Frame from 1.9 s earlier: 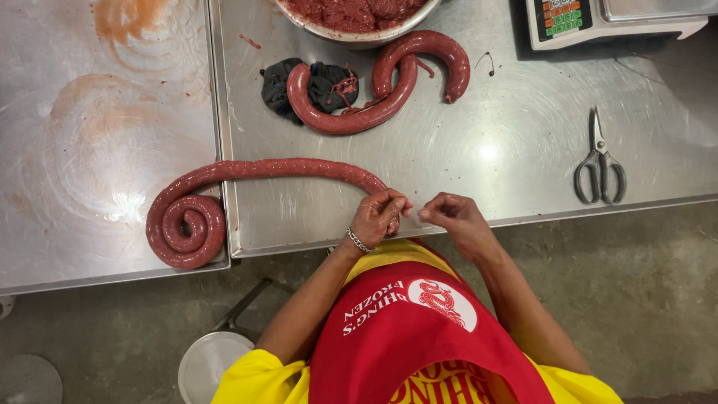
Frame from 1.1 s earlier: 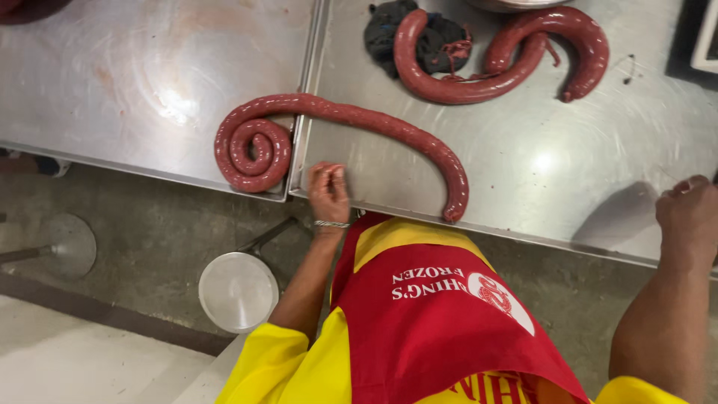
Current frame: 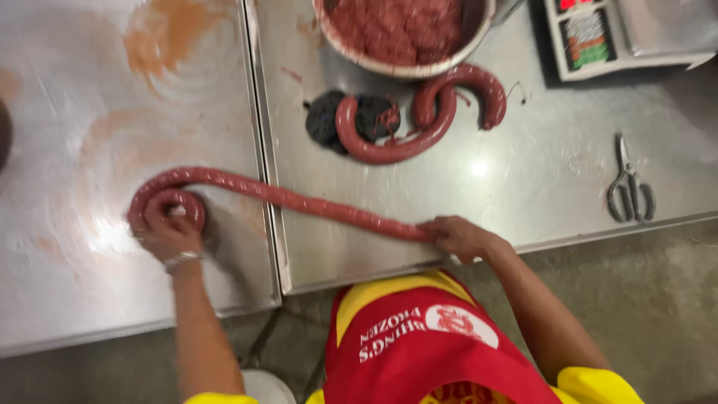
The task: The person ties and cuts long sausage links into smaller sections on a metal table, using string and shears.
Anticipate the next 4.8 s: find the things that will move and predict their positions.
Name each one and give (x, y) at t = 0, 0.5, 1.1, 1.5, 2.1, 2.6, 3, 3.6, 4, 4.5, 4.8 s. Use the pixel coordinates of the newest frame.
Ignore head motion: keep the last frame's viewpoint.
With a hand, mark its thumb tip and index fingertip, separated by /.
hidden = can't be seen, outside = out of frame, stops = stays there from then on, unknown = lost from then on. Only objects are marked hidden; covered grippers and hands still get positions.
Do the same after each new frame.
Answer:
long red sausage with a coiled end: (202, 176) (245, 177) (271, 210) (267, 243) (310, 248) (294, 248) (293, 245) (305, 245) (286, 255) (274, 228) (269, 235)
thin white string: hidden hidden (588, 174) (588, 174) (588, 174) (588, 174) (588, 174) (623, 189) (590, 207) (662, 202) (603, 197)
left hand: (182, 207)/(174, 194) (420, 261)/(405, 248) (366, 255)/(348, 229) (371, 249)/(352, 241) (277, 262)/(274, 241) (220, 262)/(226, 247) (275, 261)/(270, 227) (383, 258)/(382, 241) (411, 238)/(392, 226) (385, 229)/(375, 209) (417, 220)/(409, 199)
right hand: (444, 243)/(422, 227) (456, 207)/(449, 179) (430, 225)/(431, 217) (387, 248)/(377, 221) (440, 232)/(429, 215) (445, 234)/(448, 221) (408, 240)/(425, 225) (598, 200)/(609, 199) (568, 189)/(565, 191) (640, 195)/(660, 190) (578, 187)/(610, 170)

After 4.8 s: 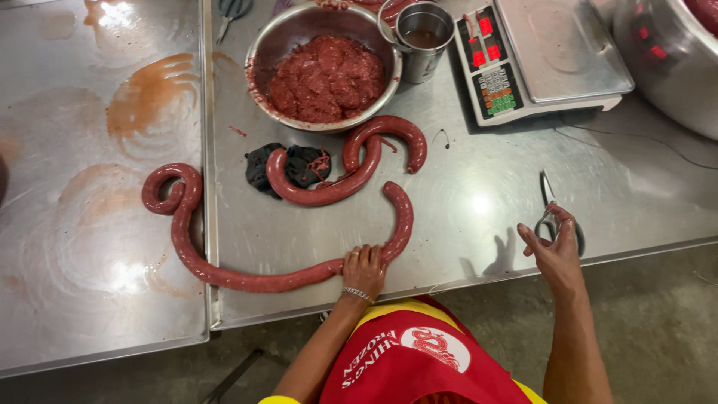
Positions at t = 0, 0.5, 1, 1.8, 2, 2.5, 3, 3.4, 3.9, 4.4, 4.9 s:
long red sausage with a coiled end: (241, 282) (258, 275) (254, 287) (270, 249) (275, 263) (289, 260) (292, 269) (297, 276) (300, 278) (298, 275) (292, 281)
thin white string: (527, 233) (458, 269) (447, 261) (430, 249) (430, 254) (418, 224) (418, 219) (407, 203) (420, 219) (445, 240) (434, 233)
left hand: (387, 264)/(377, 244) (346, 234)/(363, 246) (359, 239)/(374, 254) (394, 180)/(410, 195) (397, 171)/(404, 188) (370, 181)/(379, 200) (366, 198)/(381, 209) (366, 199)/(385, 216) (374, 202)/(390, 219) (371, 195)/(381, 223) (370, 201)/(381, 219)
right hand: (520, 225)/(553, 208) (461, 257)/(484, 221) (393, 212)/(381, 189) (378, 249)/(376, 237) (374, 242)/(373, 233) (371, 231)/(369, 235) (374, 231)/(380, 237) (414, 226)/(427, 202) (435, 237)/(434, 235) (483, 274)/(478, 276) (408, 268)/(406, 242)

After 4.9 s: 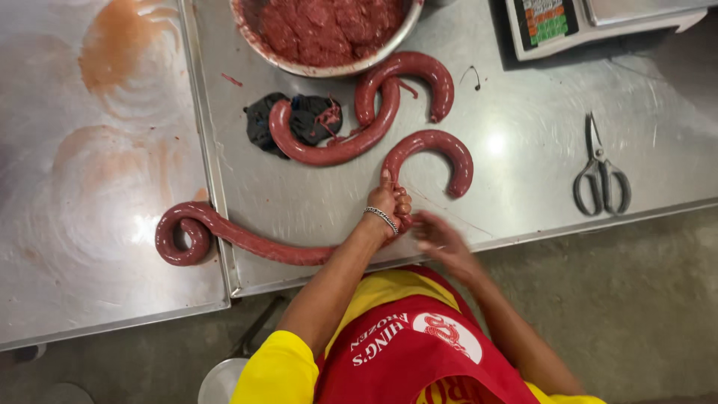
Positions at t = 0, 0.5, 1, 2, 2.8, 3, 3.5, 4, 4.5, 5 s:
long red sausage with a coiled end: (303, 256) (313, 250) (318, 247) (323, 252) (324, 249) (324, 248) (320, 244) (323, 241) (317, 240) (319, 248)
thin white string: (454, 215) hidden hidden (514, 247) (563, 289) (596, 268) (440, 193) (432, 193) (515, 279) (631, 242)
left hand: (384, 170)/(396, 190) (391, 162)/(398, 182) (385, 156)/(401, 182) (396, 177)/(404, 192) (400, 189)/(401, 199) (400, 190)/(407, 199) (404, 196)/(406, 203) (403, 191)/(408, 198) (401, 193)/(403, 198) (407, 192)/(414, 202)
right hand: (424, 248)/(422, 218) (394, 217)/(385, 220) (392, 217)/(390, 215) (561, 243)/(554, 253) (563, 301)/(558, 304) (534, 265)/(540, 249) (459, 160)/(467, 122) (467, 225)/(459, 213) (565, 305)/(560, 304) (597, 265)/(600, 267)

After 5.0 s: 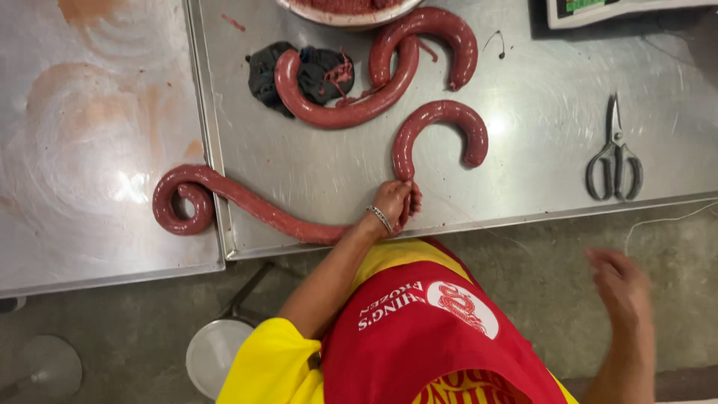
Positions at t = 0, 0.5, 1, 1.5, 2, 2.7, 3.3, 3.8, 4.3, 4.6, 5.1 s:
long red sausage with a coiled end: (314, 233) (318, 227) (317, 237) (314, 236) (326, 230) (321, 234) (326, 227) (324, 228) (329, 231) (320, 235) (316, 230)
thin white string: (628, 238) (538, 194) (542, 251) (596, 286) (448, 199) (524, 158) (504, 193) (454, 201) (433, 167) (448, 206) (549, 286)
left hand: (407, 177)/(414, 189) (409, 184)/(413, 185) (411, 177)/(415, 185) (408, 178)/(414, 190) (412, 181)/(419, 193) (413, 177)/(419, 186) (418, 178)/(425, 186) (421, 186)/(430, 188) (412, 183)/(424, 192) (419, 177)/(425, 186) (416, 188)/(417, 181)
right hand: (590, 257)/(591, 258) (420, 175)/(395, 154) (598, 284)/(587, 280) (609, 291)/(595, 286) (454, 152)/(476, 128) (419, 216)/(423, 178) (590, 216)/(577, 222) (464, 193)/(493, 161) (452, 184)/(428, 149) (484, 236)/(476, 219) (564, 315)/(552, 311)

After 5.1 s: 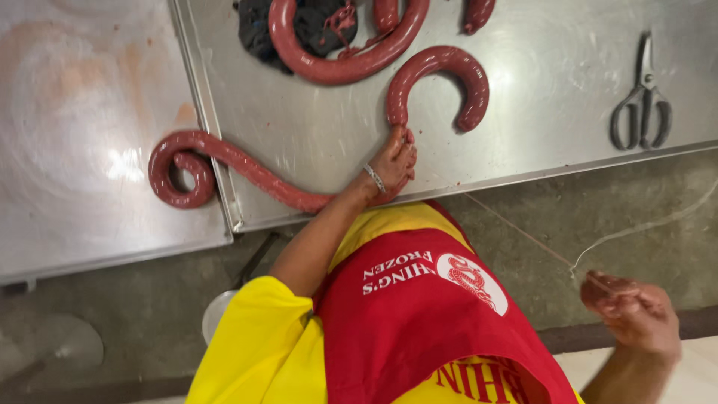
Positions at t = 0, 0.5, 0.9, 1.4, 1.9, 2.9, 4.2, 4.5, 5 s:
long red sausage with a coiled end: (309, 202) (309, 211) (297, 214) (296, 212) (311, 210) (321, 207) (315, 186) (309, 186) (296, 208)
black-handled shears: (644, 94) (644, 94) (644, 94) (644, 94) (644, 94) (644, 94) (448, 162) (489, 147) (655, 123)
thin white string: (555, 256) (607, 212) (526, 194) (525, 190) (602, 268) outside (413, 149) hidden hidden
left hand: (415, 154)/(415, 145) (418, 170)/(425, 155) (413, 160)/(418, 151) (422, 141)/(428, 140) (409, 133)/(409, 133) (388, 151)/(396, 154) (387, 145)/(393, 147) (390, 140)/(398, 136) (416, 152)/(425, 150)
right hand: (571, 284)/(558, 280) (493, 198)/(516, 165) (422, 149)/(387, 120) (521, 210)/(511, 201) (582, 262)/(587, 256) (630, 195)/(659, 181) (447, 182)/(463, 163) (485, 164)/(500, 151) (580, 122)/(607, 104)

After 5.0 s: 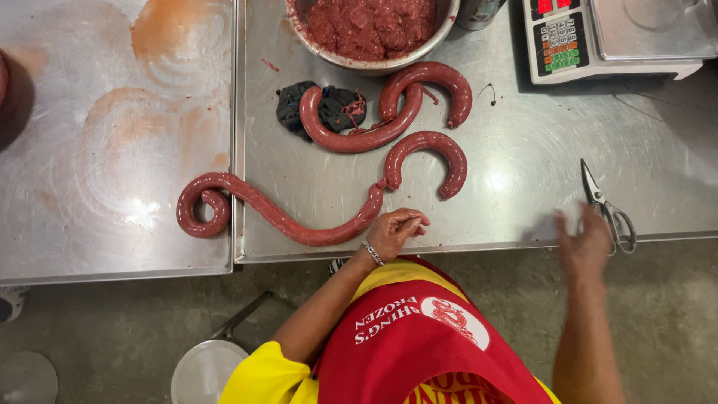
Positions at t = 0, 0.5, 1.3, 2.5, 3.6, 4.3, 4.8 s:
long red sausage with a coiled end: (320, 237) (320, 237) (320, 237) (373, 219) (356, 235) (374, 223) (425, 240)
thin white string: hidden hidden hidden (517, 211) (517, 211) outside outside
left hand: (418, 222)/(427, 222) (434, 222)/(444, 222) (420, 230)/(428, 226) (411, 243)/(416, 231) (359, 257)/(347, 233) (399, 248)/(391, 212) (422, 252)/(420, 241)
right hand: (558, 216)/(580, 205) (428, 239)/(414, 225) (459, 227)/(454, 209) (415, 244)/(410, 208) (379, 250)/(380, 218) (592, 254)/(646, 245) (645, 224)/(658, 223)

